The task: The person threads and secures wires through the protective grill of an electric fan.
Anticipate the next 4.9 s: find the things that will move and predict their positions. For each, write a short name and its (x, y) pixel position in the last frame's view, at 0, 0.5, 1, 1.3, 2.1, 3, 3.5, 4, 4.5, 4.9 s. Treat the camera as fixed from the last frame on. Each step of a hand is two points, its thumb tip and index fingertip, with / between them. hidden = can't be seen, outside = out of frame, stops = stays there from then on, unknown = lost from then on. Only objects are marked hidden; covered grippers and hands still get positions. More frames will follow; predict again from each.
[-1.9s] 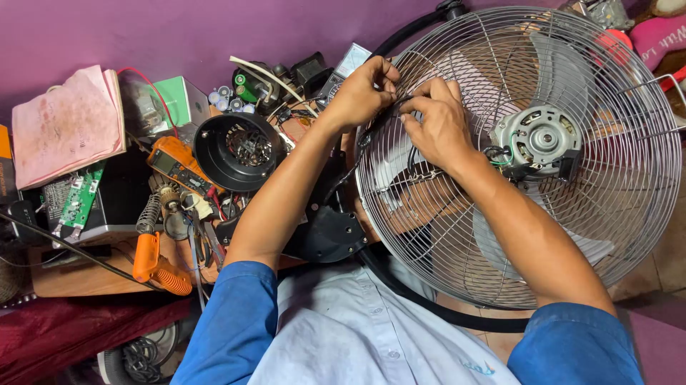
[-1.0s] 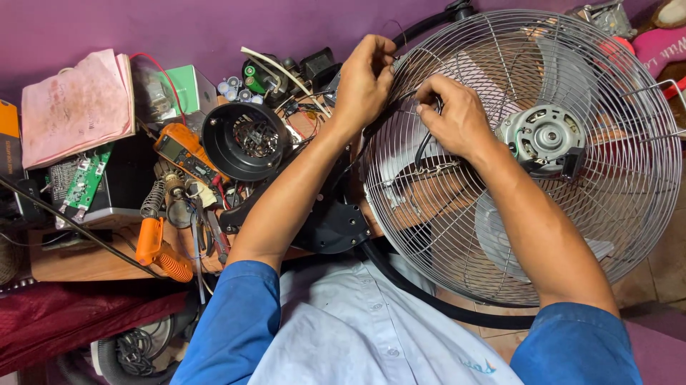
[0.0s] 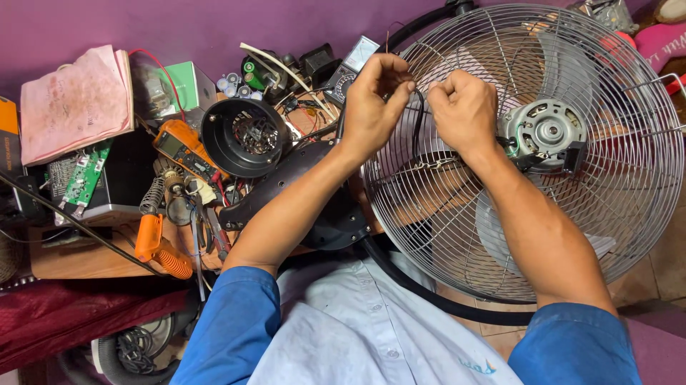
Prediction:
thin tie wire: (390, 43) (368, 16) (400, 26) (398, 41) (395, 68) (410, 67) (403, 76) (419, 90) (435, 105) (438, 95)
left hand: (410, 87)/(408, 70) (385, 55)/(383, 39) (393, 79)/(405, 56) (397, 77)/(402, 59) (383, 65)/(387, 54) (399, 62)/(401, 54) (400, 98)/(412, 86) (397, 89)/(408, 74) (390, 81)/(395, 66) (377, 86)/(378, 80)
right hand: (437, 85)/(445, 108) (431, 110)/(431, 90) (441, 114)/(436, 97) (440, 112)/(435, 94) (433, 110)/(426, 96) (433, 116)/(436, 115) (440, 101)/(437, 104) (440, 102)/(440, 106) (446, 107)/(447, 111) (465, 88)/(468, 91)

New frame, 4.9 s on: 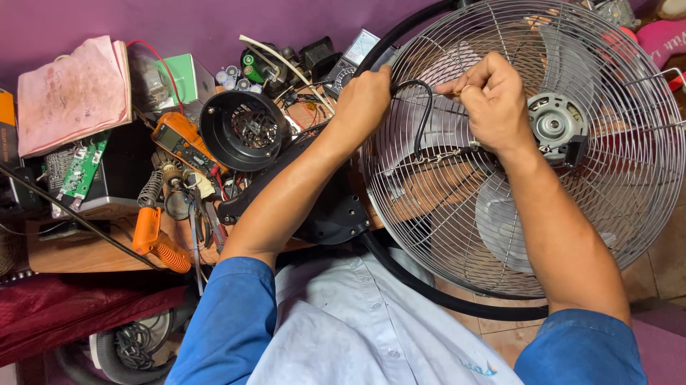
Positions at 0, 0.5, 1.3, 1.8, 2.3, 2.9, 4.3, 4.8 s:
thin tie wire: (442, 93) (439, 100) (411, 96) (406, 94) (400, 84) (415, 86) stops
left hand: (380, 84)/(381, 78) (376, 74)/(376, 74) (392, 109)/(396, 88) (397, 106)/(397, 90) (391, 80)/(389, 84) (411, 76)/(412, 81) (404, 80)/(406, 79) (407, 84)/(408, 85)
right hand: (468, 86)/(471, 89) (450, 69)/(451, 66) (430, 110)/(439, 94) (432, 113)/(449, 96) (427, 122)/(439, 98) (436, 100)/(435, 93) (430, 109)/(429, 93) (444, 115)/(442, 83)

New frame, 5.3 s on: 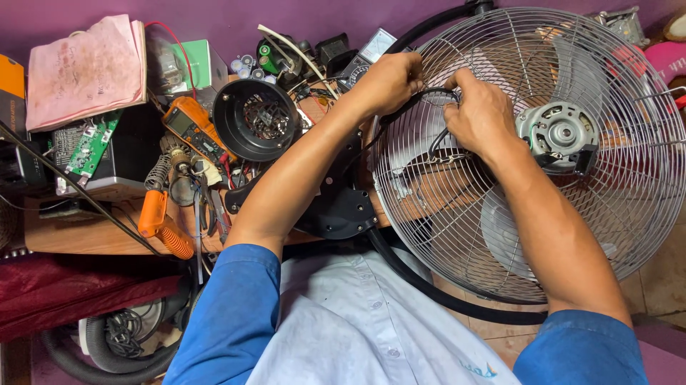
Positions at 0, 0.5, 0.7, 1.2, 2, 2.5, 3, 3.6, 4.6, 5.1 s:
thin tie wire: (426, 90) (422, 97) (421, 99) (423, 100) (424, 99) (431, 91) (452, 87) (473, 87) (444, 87) (450, 88)
left hand: (418, 83)/(417, 85) (410, 97)/(410, 93) (399, 108)/(390, 90) (402, 109)/(392, 72) (407, 116)/(406, 103) (418, 76)/(404, 70) (417, 86)/(419, 84) (452, 118)/(432, 79) (402, 108)/(411, 96) (413, 98)/(429, 82)
right hand: (453, 109)/(455, 83) (439, 115)/(439, 106) (444, 111)/(442, 104) (444, 109)/(441, 106) (445, 110)/(442, 104) (450, 104)/(446, 101) (476, 91)/(471, 95) (511, 82)/(508, 87) (463, 87)/(462, 89) (468, 92)/(459, 92)

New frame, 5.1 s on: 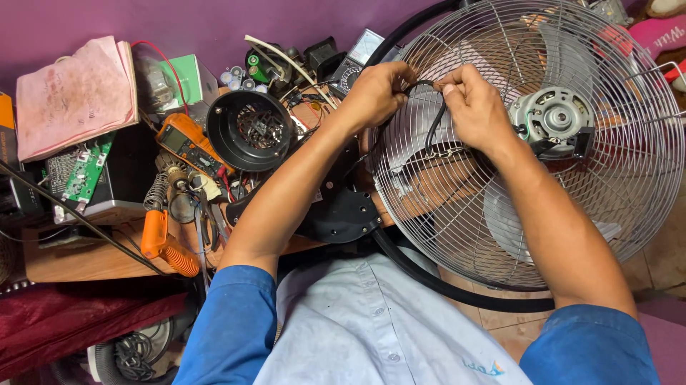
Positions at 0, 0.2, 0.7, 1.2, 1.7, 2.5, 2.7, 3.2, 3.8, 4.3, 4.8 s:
black fan cable: (428, 82) (433, 82) (435, 78) (433, 78) (426, 75) (431, 78) (426, 77) (413, 75) (414, 76) (412, 74) (417, 77)
thin tie wire: (435, 86) (444, 88) (441, 89) (429, 90) (420, 84) (405, 102) (405, 100) (407, 96) (409, 98) (418, 94) (426, 94)
left hand: (400, 98)/(414, 82) (401, 98)/(409, 81) (400, 95)/(405, 94) (396, 99)/(404, 95) (387, 98)/(402, 93) (397, 96)/(397, 107) (399, 104)/(396, 112) (401, 104)/(405, 99) (401, 102)/(406, 104) (408, 105)/(409, 113) (403, 100)/(404, 109)
right hand: (452, 89)/(444, 89) (462, 94)/(456, 91) (469, 92)/(465, 100) (460, 94)/(459, 101) (445, 97)/(444, 101) (414, 124)/(408, 129) (406, 84)/(397, 79) (415, 101)/(418, 97) (408, 113)/(424, 110) (424, 85)/(441, 88) (451, 75)/(446, 73)

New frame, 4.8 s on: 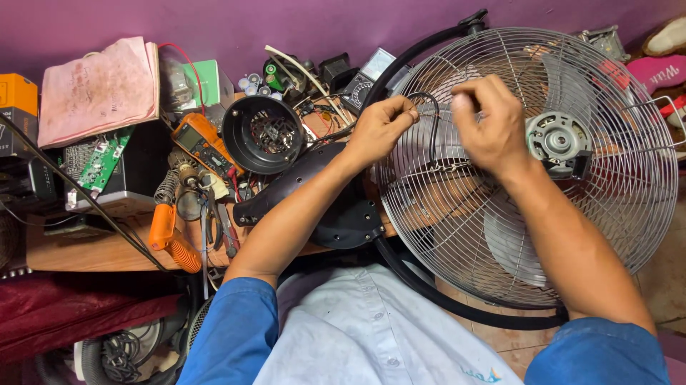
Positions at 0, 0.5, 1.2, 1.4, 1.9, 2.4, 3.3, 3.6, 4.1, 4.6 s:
black fan cable: (427, 95) (424, 95) (425, 96) (423, 94) (425, 96) (423, 94) (418, 102) (417, 106) (412, 112) (408, 114)
thin tie wire: (434, 111) (418, 113) (429, 113) (421, 118) (439, 101) (405, 100) (414, 106) (414, 108) (410, 111) (406, 108)
left hand: (413, 116)/(413, 124) (413, 117)/(414, 126) (414, 123)/(417, 128) (415, 122)/(421, 127) (408, 106)/(410, 112) (397, 101)/(394, 92) (403, 123)/(401, 115) (400, 123)/(399, 121) (401, 126)/(397, 114) (400, 125)/(401, 112)
right hand: (459, 96)/(454, 94) (418, 122)/(425, 112) (437, 107)/(443, 111) (427, 118)/(426, 112) (468, 92)/(469, 96) (506, 91)/(498, 66) (427, 82)/(433, 86) (426, 80)/(432, 83) (421, 88)/(429, 94) (417, 101)/(417, 102)

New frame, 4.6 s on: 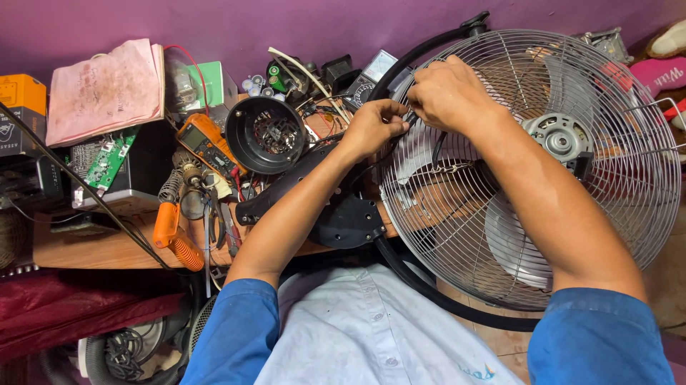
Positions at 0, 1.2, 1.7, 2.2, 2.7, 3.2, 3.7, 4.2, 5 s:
black fan cable: (412, 117) (418, 112) (409, 115) (410, 116) (426, 98) (411, 120) (432, 100) (431, 99) (437, 101)
thin tie wire: (409, 111) (408, 113) (409, 115) (410, 107) (420, 103) (412, 118) (429, 118) (420, 116) (419, 125)
left hand: (404, 127)/(405, 114) (393, 95)/(394, 96) (400, 98)/(400, 100) (405, 109)/(407, 114) (393, 114)/(398, 109) (401, 106)/(400, 116) (395, 112)/(396, 118) (394, 133)/(398, 115) (397, 135)/(399, 123)
right hand: (420, 104)/(421, 105) (413, 128)/(417, 113) (412, 118)/(424, 120) (417, 98)/(414, 94) (441, 88)/(448, 92) (419, 117)/(431, 121) (458, 125)/(472, 129) (439, 123)/(456, 129) (440, 136)/(446, 138)

